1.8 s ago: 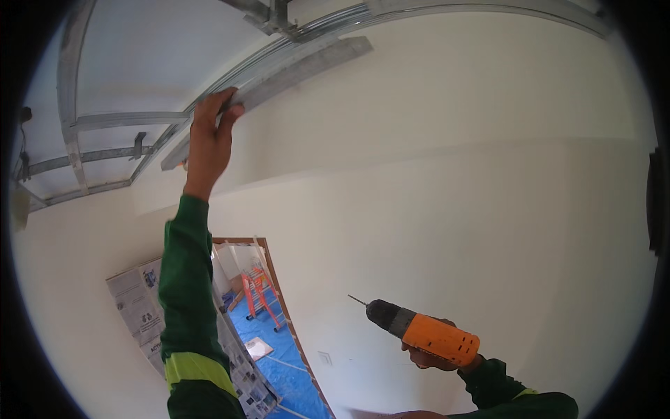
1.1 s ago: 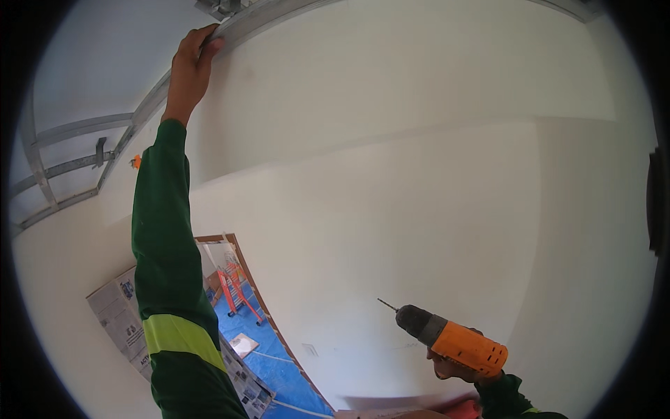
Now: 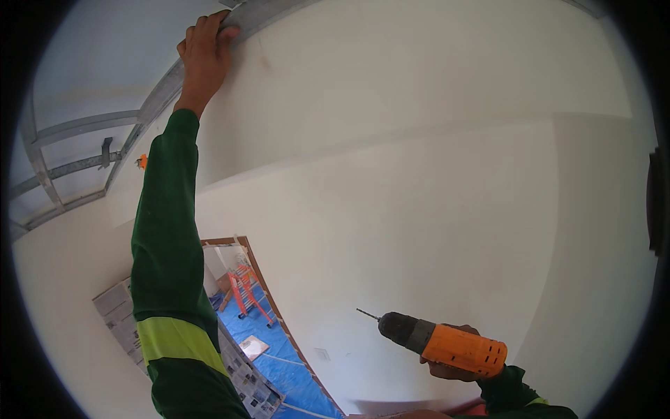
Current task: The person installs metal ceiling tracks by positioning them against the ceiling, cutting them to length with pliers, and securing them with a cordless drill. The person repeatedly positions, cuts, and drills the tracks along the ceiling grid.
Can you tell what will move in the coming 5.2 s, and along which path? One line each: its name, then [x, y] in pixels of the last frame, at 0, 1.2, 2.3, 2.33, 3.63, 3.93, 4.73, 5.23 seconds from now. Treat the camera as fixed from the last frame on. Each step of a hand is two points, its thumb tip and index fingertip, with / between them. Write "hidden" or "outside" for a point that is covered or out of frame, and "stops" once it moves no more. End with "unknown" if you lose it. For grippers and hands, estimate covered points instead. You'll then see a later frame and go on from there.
short gray metal channel: [225, 35] [213, 30] [210, 41] [212, 40] outside outside outside hidden
orange cordless drill: [452, 346] [439, 341] [432, 374] [432, 374] outside stops
orange and black pliers: hidden hidden hidden hidden outside outside outside [379, 409]
left hand: [236, 31]/[230, 12] [228, 28]/[207, 21] [231, 39]/[212, 37] [228, 42]/[209, 40] outside outside outside outside
right hand: [431, 372]/[425, 352] [423, 368]/[418, 355] [420, 393]/[420, 390] [420, 395]/[417, 388] outside outside outside [382, 418]/outside

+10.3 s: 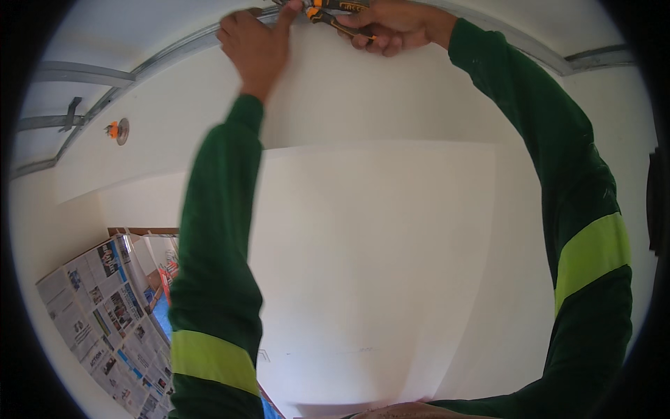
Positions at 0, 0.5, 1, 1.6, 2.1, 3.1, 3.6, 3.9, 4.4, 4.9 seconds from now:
orange and black pliers: [331, 10] [334, 8] [329, 14] [336, 26] [349, 40] [334, 16] [334, 21] [333, 16] [308, 63] [256, 37]
left hand: [305, 6]/[265, 10] [322, 4]/[339, 7] outside/[335, 0] [331, 19]/[347, 19] [344, 14]/[353, 35] outside/[348, 15] [329, 2]/[340, 20] [333, 3]/[341, 15] [319, 31]/[305, 59] outside
right hand: [340, 21]/[352, 35] [353, 29]/[357, 30] [370, 21]/[372, 3] [364, 48]/[372, 15] [353, 56]/[360, 62] [337, 29]/[362, 35] [337, 34]/[352, 44] [336, 34]/[351, 33] [296, 69]/[293, 76] [261, 26]/[239, 26]

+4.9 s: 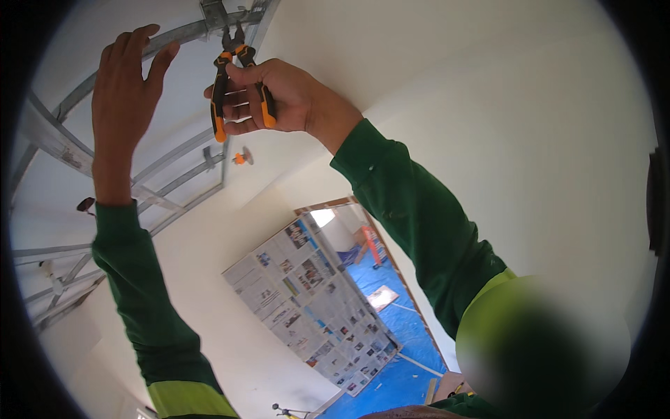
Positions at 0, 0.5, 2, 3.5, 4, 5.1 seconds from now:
orange and black pliers: [238, 72] [205, 85] [190, 90] [203, 83] [201, 87] [211, 190]
left hand: [169, 48]/[153, 31] [160, 53]/[133, 56] [155, 57]/[134, 54] [155, 56]/[131, 58] [156, 55]/[134, 56] [147, 61]/[130, 52]
right hand: [228, 67]/[219, 80] [208, 76]/[192, 93] [181, 93]/[178, 106] [215, 66]/[190, 91] [187, 78]/[190, 100] [208, 201]/[201, 217]

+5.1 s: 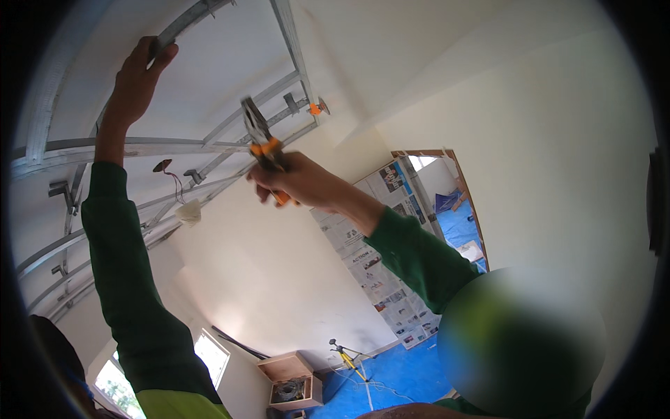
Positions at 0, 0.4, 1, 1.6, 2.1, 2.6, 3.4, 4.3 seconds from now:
short gray metal channel: hidden hidden outside outside outside [431, 409] [401, 176] outside
orange cordless drill: hidden outside outside outside outside outside [507, 382] outside
orange and black pliers: [268, 155] [415, 313] outside [463, 409] [463, 411] [463, 411] hidden hidden
left hand: [172, 48]/[157, 43] [245, 268]/[228, 228] outside outside outside outside [363, 211]/[339, 184] outside
right hand: [256, 174]/[255, 185] [414, 327]/[414, 327] outside outside/[470, 412] outside outside [490, 386]/[501, 371] outside/[518, 411]

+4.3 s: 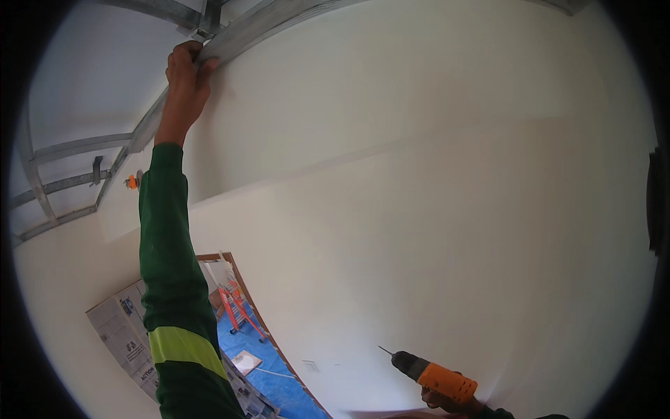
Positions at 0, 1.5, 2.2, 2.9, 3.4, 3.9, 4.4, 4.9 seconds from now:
short gray metal channel: [215, 52] [190, 56] [185, 54] [199, 59] [206, 61] [238, 354] outside outside
orange cordless drill: [442, 380] [424, 366] [418, 378] [412, 363] [411, 344] [388, 388] outside outside
right hand: [425, 397]/[425, 388] [408, 387]/[404, 375] [405, 397]/[403, 384] [399, 386]/[392, 370] [387, 375]/[378, 351] [390, 406]/[382, 401] outside outside

